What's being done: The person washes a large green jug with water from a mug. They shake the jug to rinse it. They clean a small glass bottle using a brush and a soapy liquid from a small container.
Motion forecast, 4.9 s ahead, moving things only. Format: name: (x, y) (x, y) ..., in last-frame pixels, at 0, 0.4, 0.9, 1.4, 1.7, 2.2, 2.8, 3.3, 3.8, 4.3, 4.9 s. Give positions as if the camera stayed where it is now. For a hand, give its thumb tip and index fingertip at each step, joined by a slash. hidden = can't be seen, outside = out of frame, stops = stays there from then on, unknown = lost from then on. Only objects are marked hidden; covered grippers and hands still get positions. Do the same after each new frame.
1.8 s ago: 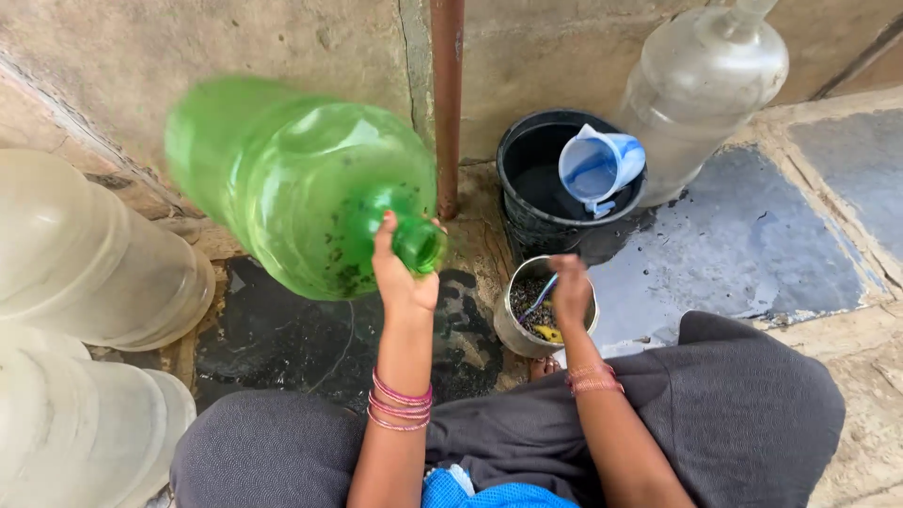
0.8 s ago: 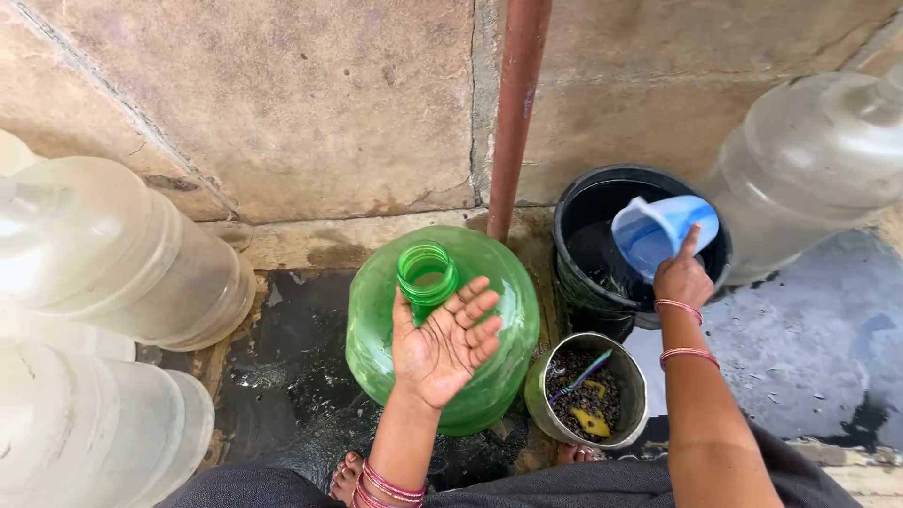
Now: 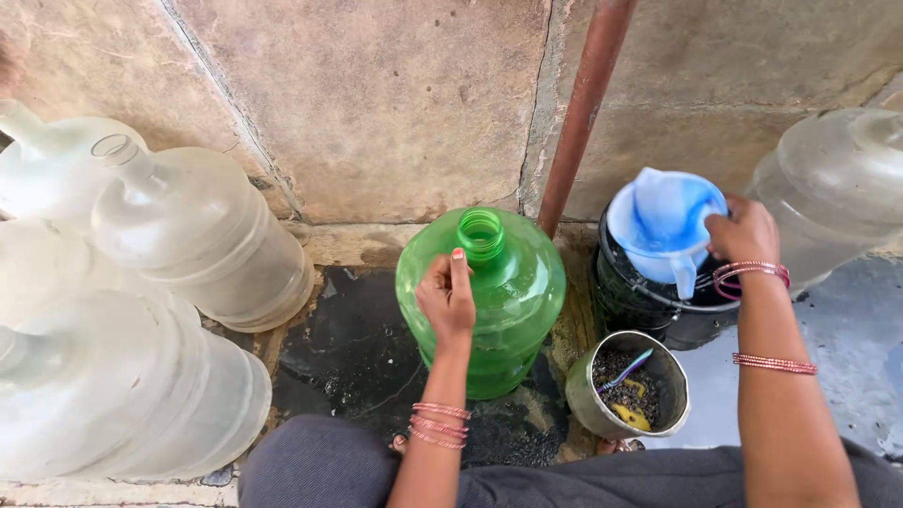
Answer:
large green plastic jug: (481, 299) (481, 299) (481, 299) (481, 299) (481, 299) (481, 299) (481, 299) (457, 313) (539, 225) (454, 222) (542, 248)
blue and white plastic mug: (666, 223) (553, 183) (507, 166) (498, 144) (494, 134) (479, 149) (651, 241) (566, 287) stops
left hand: (456, 251)/(464, 274) (494, 272)/(445, 240) (494, 274)/(449, 241) (497, 274)/(451, 241) (497, 275)/(452, 243) (498, 274)/(451, 243) (475, 284)/(444, 246) (379, 334)/(379, 335) (406, 326)/(433, 307) (380, 347)/(398, 319) (402, 338)/(425, 324)
right hand: (713, 219)/(707, 218) (612, 153)/(606, 126) (565, 128)/(562, 109) (564, 104)/(558, 79) (562, 94)/(553, 66) (547, 114)/(537, 84) (681, 255)/(693, 253) (423, 251)/(447, 208) (480, 73)/(512, 76) (410, 70)/(427, 47) (550, 87)/(570, 72)

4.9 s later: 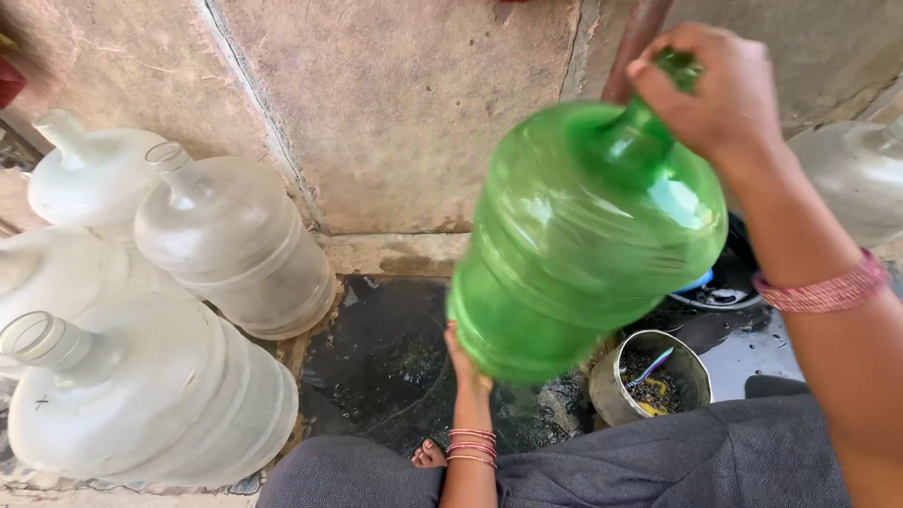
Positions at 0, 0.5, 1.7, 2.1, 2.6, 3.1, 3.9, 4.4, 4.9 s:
large green plastic jug: (586, 240) (661, 222) (524, 258) (582, 187) (531, 310) (583, 178) (582, 138) (528, 299) (584, 159)
left hand: (441, 330)/(461, 318) (409, 288)/(441, 269) (432, 206)/(379, 197) (372, 229)/(359, 165) (437, 249)/(387, 267) (437, 240)/(387, 176) (366, 239)/(348, 174) (427, 243)/(372, 256) (323, 260)/(336, 186)
right hand: (629, 79)/(644, 66) outside/(896, 107) (704, 289)/(677, 302) (897, 217)/(857, 209) (701, 271)/(694, 306) (799, 227)/(765, 218) (876, 209)/(828, 196) (701, 277)/(686, 302) (859, 218)/(841, 207)

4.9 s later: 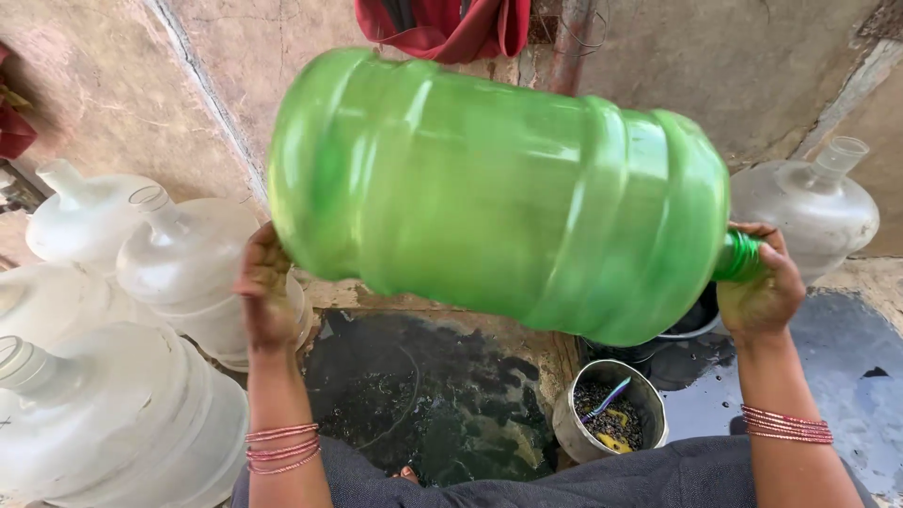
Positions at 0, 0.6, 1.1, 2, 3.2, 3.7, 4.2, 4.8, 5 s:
large green plastic jug: (501, 198) (490, 344) (475, 207) (501, 206) (490, 225) (458, 274) (578, 162) (498, 151) (443, 164)
left hand: (256, 285)/(283, 223) (392, 292)/(353, 316) (315, 287)/(276, 232) (281, 284)/(307, 254) (327, 301)/(286, 237) (359, 276)/(304, 213) (539, 168)/outside (515, 302)/(502, 283) (499, 308)/(487, 290)
right hand: (755, 249)/(741, 239) (645, 306)/(644, 340) (717, 247)/(693, 245) (780, 225)/(746, 219) (699, 259)/(670, 251) (579, 360)/(558, 350) (523, 298)/(508, 285) (508, 310)/(498, 298) (503, 306)/(495, 297)

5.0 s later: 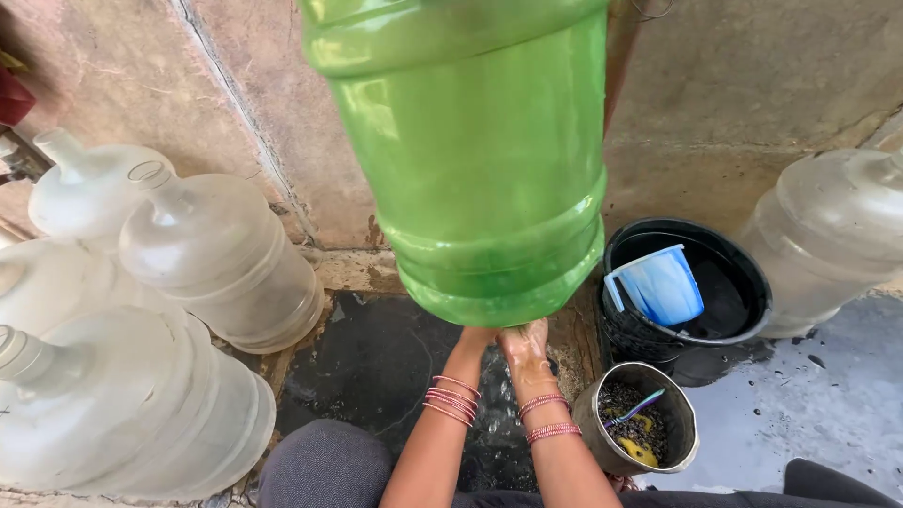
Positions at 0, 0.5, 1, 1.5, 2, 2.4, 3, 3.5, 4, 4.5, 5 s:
large green plastic jug: (473, 141) (476, 161) (451, 168) (438, 179) (454, 144) (510, 174) (545, 182) (470, 138) (386, 131) (425, 179) (454, 302)
handful of small dark pebbles: hidden hidden hidden (604, 330) hidden hidden hidden (507, 338) hidden hidden hidden
left hand: (525, 299)/(513, 279) (517, 302)/(506, 283) (518, 304)/(508, 286) (512, 306)/(501, 289) (516, 293)/(506, 277) (510, 303)/(502, 288) (516, 325)/(509, 310) (509, 288)/(496, 276) (505, 277)/(482, 255) (456, 235)/(499, 237) (423, 258)/(475, 246)
right hand: (528, 295)/(520, 286) (517, 301)/(510, 297) (517, 306)/(514, 303) (614, 316)/(600, 314) (546, 300)/(523, 299) (533, 279)/(509, 273) (519, 291)/(499, 284) (521, 313)/(507, 311) (631, 350)/(630, 345) (600, 378)/(607, 379) (588, 379)/(598, 379)

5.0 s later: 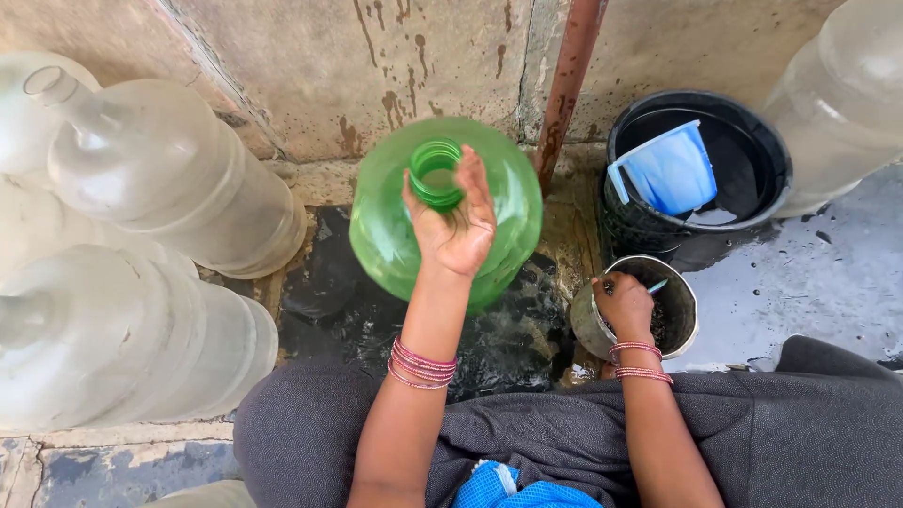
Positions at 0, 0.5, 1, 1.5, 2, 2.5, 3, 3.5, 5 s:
large green plastic jug: (444, 214) (369, 259) (358, 233) (347, 235) (467, 219) (488, 225) (488, 225) (488, 225) (496, 229)
blue and white plastic mug: (667, 171) (667, 171) (667, 171) (667, 171) (667, 171) (668, 177) (712, 167) (732, 74) (501, 44)
left hand: (401, 167)/(463, 145) (333, 203)/(395, 175) (303, 208)/(340, 193) (300, 212)/(351, 178) (439, 170)/(504, 153) (451, 169)/(518, 196) (422, 174)/(428, 186) (516, 200)/(453, 143) (519, 194)/(460, 143)
right hand: (594, 280)/(604, 279) (498, 287)/(490, 269) (481, 242)/(476, 238) (490, 270)/(491, 264) (629, 259)/(640, 257) (646, 168)/(662, 144) (743, 136)/(764, 143) (752, 92)/(785, 64) (524, 151)/(545, 99)

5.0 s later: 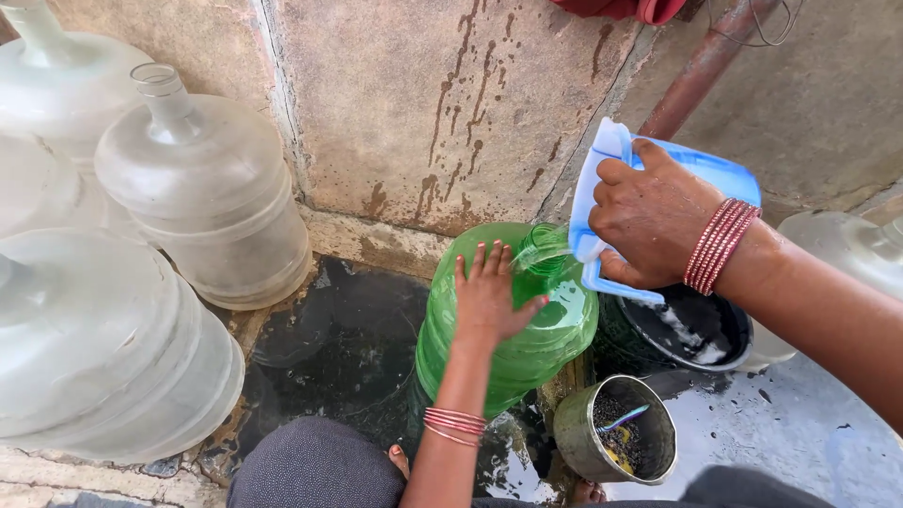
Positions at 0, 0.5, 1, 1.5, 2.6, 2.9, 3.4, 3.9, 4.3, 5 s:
large green plastic jug: (505, 322) (508, 323) (484, 316) (564, 218) (574, 220) (553, 225) (635, 191) (605, 140) (511, 140) (534, 138)
blue and white plastic mug: (660, 198) (695, 272) (784, 316) stops
left hand: (548, 295)/(502, 241) (417, 317)/(428, 313) (408, 369)/(413, 381) (394, 313)/(426, 292) (358, 236)/(332, 202) (567, 192)/(534, 61) (853, 183)/outside (686, 236)/(660, 76) (533, 300)/(502, 260) (478, 306)/(457, 283)
right hand: (600, 265)/(620, 231) (663, 249)/(693, 247) (469, 248)/(494, 210) (635, 80)/(686, 19) (841, 161)/(867, 138) (565, 326)/(561, 320) (532, 305)/(524, 298) (547, 259)/(532, 256) (495, 279)/(477, 274) (482, 279)/(466, 272)

